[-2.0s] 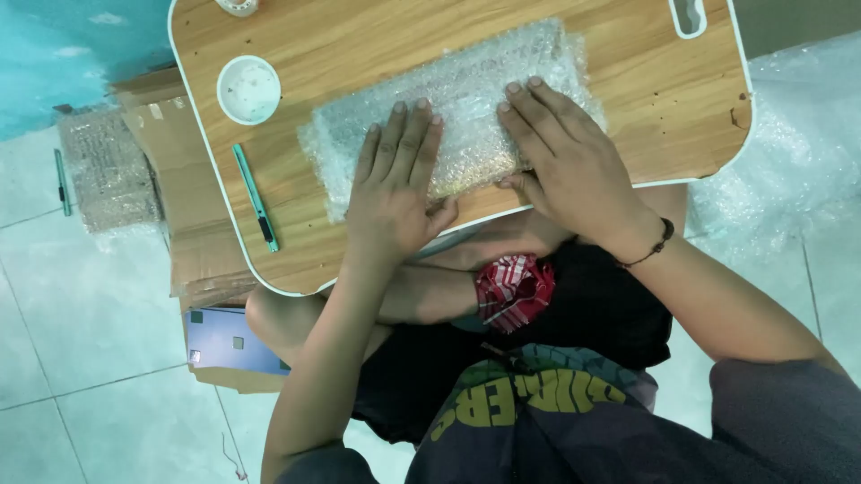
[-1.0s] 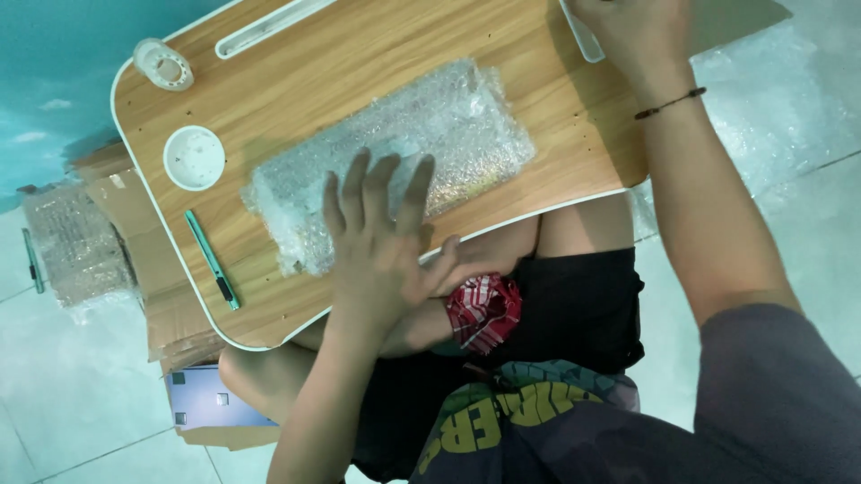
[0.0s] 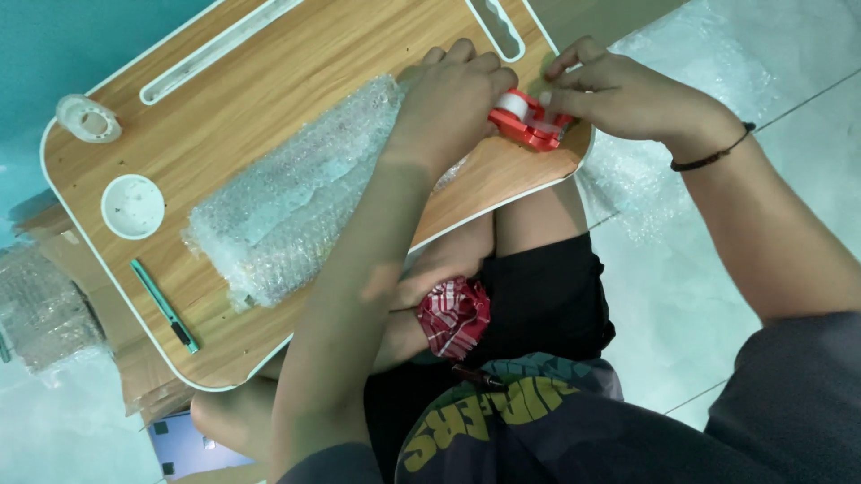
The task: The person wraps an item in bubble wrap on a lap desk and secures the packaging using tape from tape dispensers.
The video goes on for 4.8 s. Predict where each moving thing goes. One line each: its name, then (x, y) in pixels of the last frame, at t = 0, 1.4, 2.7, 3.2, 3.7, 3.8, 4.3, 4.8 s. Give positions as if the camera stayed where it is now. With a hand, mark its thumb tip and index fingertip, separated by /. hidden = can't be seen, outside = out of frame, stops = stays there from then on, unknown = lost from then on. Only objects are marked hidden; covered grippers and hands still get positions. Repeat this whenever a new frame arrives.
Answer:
right hand: (554, 99)/(551, 118) (593, 128)/(589, 141) (597, 120)/(601, 132) (558, 90)/(571, 35) (565, 100)/(573, 43) (578, 105)/(586, 56) (572, 136)/(585, 84) (567, 133)/(592, 101)

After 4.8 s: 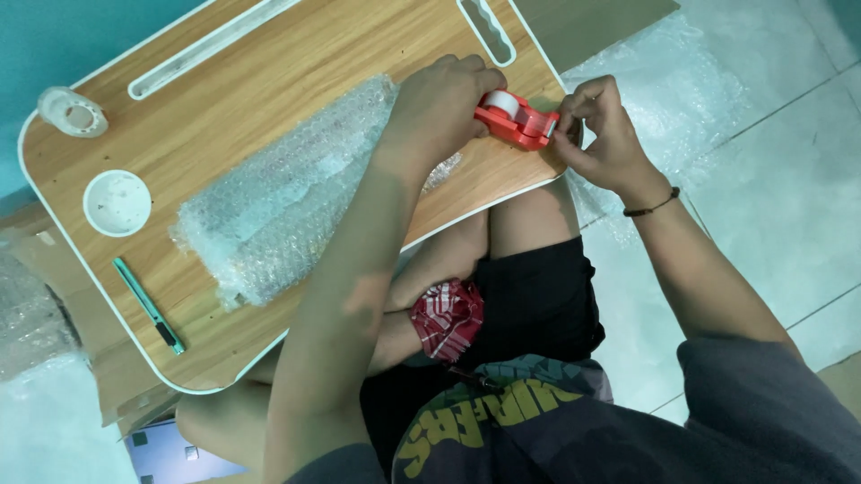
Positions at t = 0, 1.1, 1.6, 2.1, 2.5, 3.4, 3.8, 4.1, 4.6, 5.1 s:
red tape dispenser: (515, 120) (488, 3) hidden hidden hidden (436, 28) stops
left hand: (476, 123)/(491, 91) (381, 326)/(371, 309) (355, 322)/(347, 304) (362, 284)/(355, 265) (342, 284)/(354, 296) (285, 253)/(290, 229) (286, 252)/(297, 230) (284, 254)/(301, 237) (274, 249)/(306, 243) (263, 262)/(302, 241)
right hand: (555, 134)/(580, 103) (479, 18)/outside (404, 219)/(426, 162) (395, 266)/(384, 207) (374, 258)/(362, 215) (319, 211)/(264, 200) (313, 217)/(252, 212) (324, 255)/(256, 211) (340, 263)/(267, 224) (330, 273)/(264, 229)

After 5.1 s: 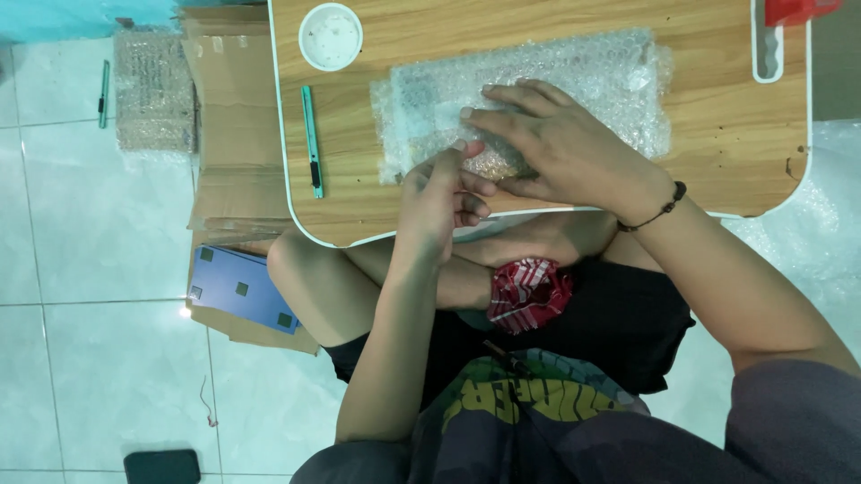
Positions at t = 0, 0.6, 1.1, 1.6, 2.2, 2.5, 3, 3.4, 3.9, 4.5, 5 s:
bubble-wrapped package: (521, 108) (521, 108) (521, 108) (521, 108) (521, 108) (514, 113) (510, 96) (514, 92) stops
left hand: (453, 146)/(482, 148) (420, 171)/(474, 184) (448, 217)/(469, 200) (574, 217)/(578, 183) (529, 201)/(529, 211) (503, 203)/(495, 175) (497, 187)/(484, 155) (506, 188)/(496, 157) (558, 134)/(569, 127) (550, 131)/(561, 122) (554, 135)/(569, 124)
right hand: (494, 191)/(470, 116) (506, 176)/(457, 164) (501, 249)/(485, 222) (685, 237)/(572, 194) (600, 188)/(635, 97) (602, 177)/(632, 39) (638, 121)/(631, 104) (619, 113)/(621, 110) (617, 108)/(609, 80) (627, 119)/(617, 108) (612, 116)/(601, 108)

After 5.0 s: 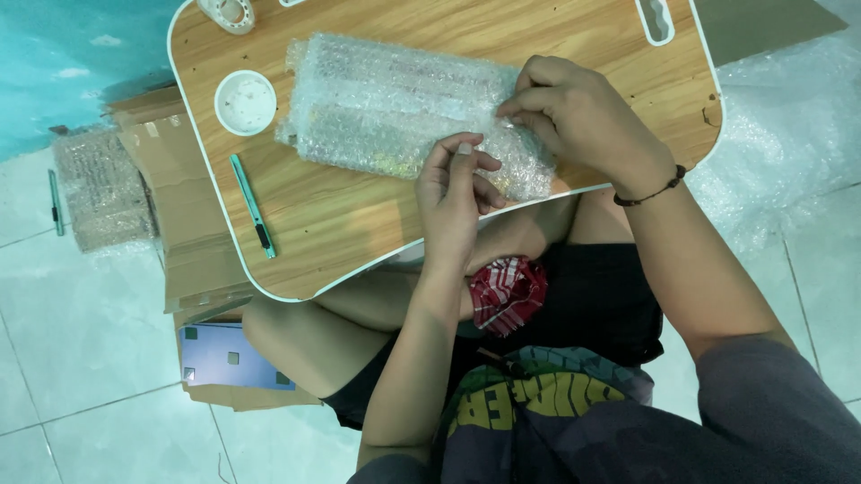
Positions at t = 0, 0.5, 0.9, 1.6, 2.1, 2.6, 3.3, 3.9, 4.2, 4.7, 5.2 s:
bubble-wrapped package: (420, 114) (427, 112) (427, 112) (423, 113) (420, 114) (419, 115) (431, 142) (434, 146) (451, 139) (445, 136) (449, 130)
left hand: (466, 151)/(479, 137) (476, 146)/(492, 139) (482, 137)/(496, 139) (476, 140)/(491, 147) (468, 141)/(491, 145) (445, 178)/(475, 165) (465, 270)/(469, 263) (343, 297)/(335, 275) (420, 190)/(346, 166) (399, 190)/(373, 134) (427, 208)/(353, 141)
right hand: (518, 119)/(505, 115) (521, 121)/(520, 82) (521, 121)/(512, 98) (522, 130)/(503, 119) (513, 146)/(488, 114) (499, 199)/(479, 136) (467, 221)/(460, 130) (484, 196)/(471, 127) (479, 186)/(454, 76) (505, 196)/(500, 104) (539, 183)/(549, 103)

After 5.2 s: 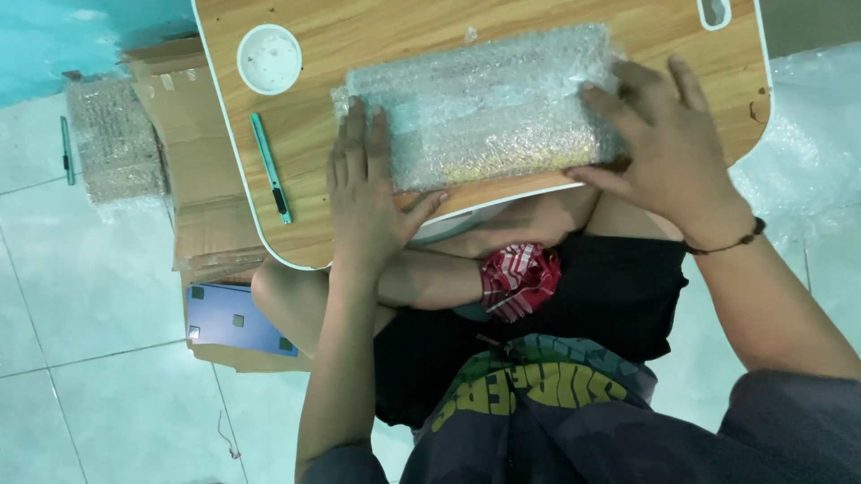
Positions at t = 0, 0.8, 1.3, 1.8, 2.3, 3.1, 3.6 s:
bubble-wrapped package: (482, 108) (406, 22) (561, 107) (559, 142) (540, 153) (471, 123) (527, 124)
left hand: (449, 189)/(380, 113) outside (505, 214)/(496, 177) (496, 232)/(487, 208) (489, 222)/(489, 205) (501, 212)/(475, 178) (397, 210)/(385, 189)
right hand: (569, 171)/(588, 87) (620, 122)/(625, 120) (564, 149)/(578, 89) (588, 184)/(596, 122) (590, 182)/(592, 115) (579, 229)/(573, 177) (654, 114)/(650, 67)

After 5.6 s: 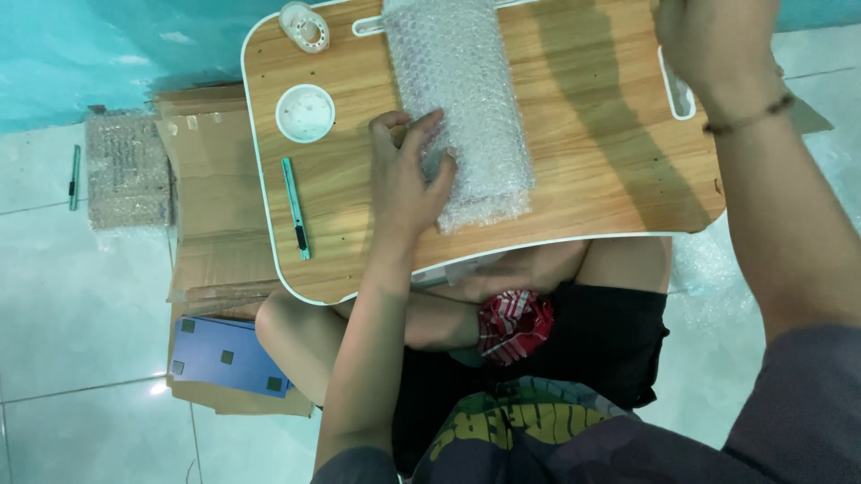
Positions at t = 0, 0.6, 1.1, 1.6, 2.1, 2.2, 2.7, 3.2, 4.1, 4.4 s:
bubble-wrapped package: (455, 101) (475, 106) stops
roll of clear packing tape: hidden (552, 180) (580, 202) (595, 208) (590, 228) (582, 227) (607, 262) (619, 272) stops
left hand: (447, 157)/(438, 117) (579, 245)/(528, 136) (588, 252)/(556, 197) (613, 264)/(571, 223) (604, 277)/(577, 221) (592, 278)/(563, 222) (603, 310)/(578, 249) (614, 313)/(584, 248) (612, 323)/(569, 258) (610, 320)/(561, 259)

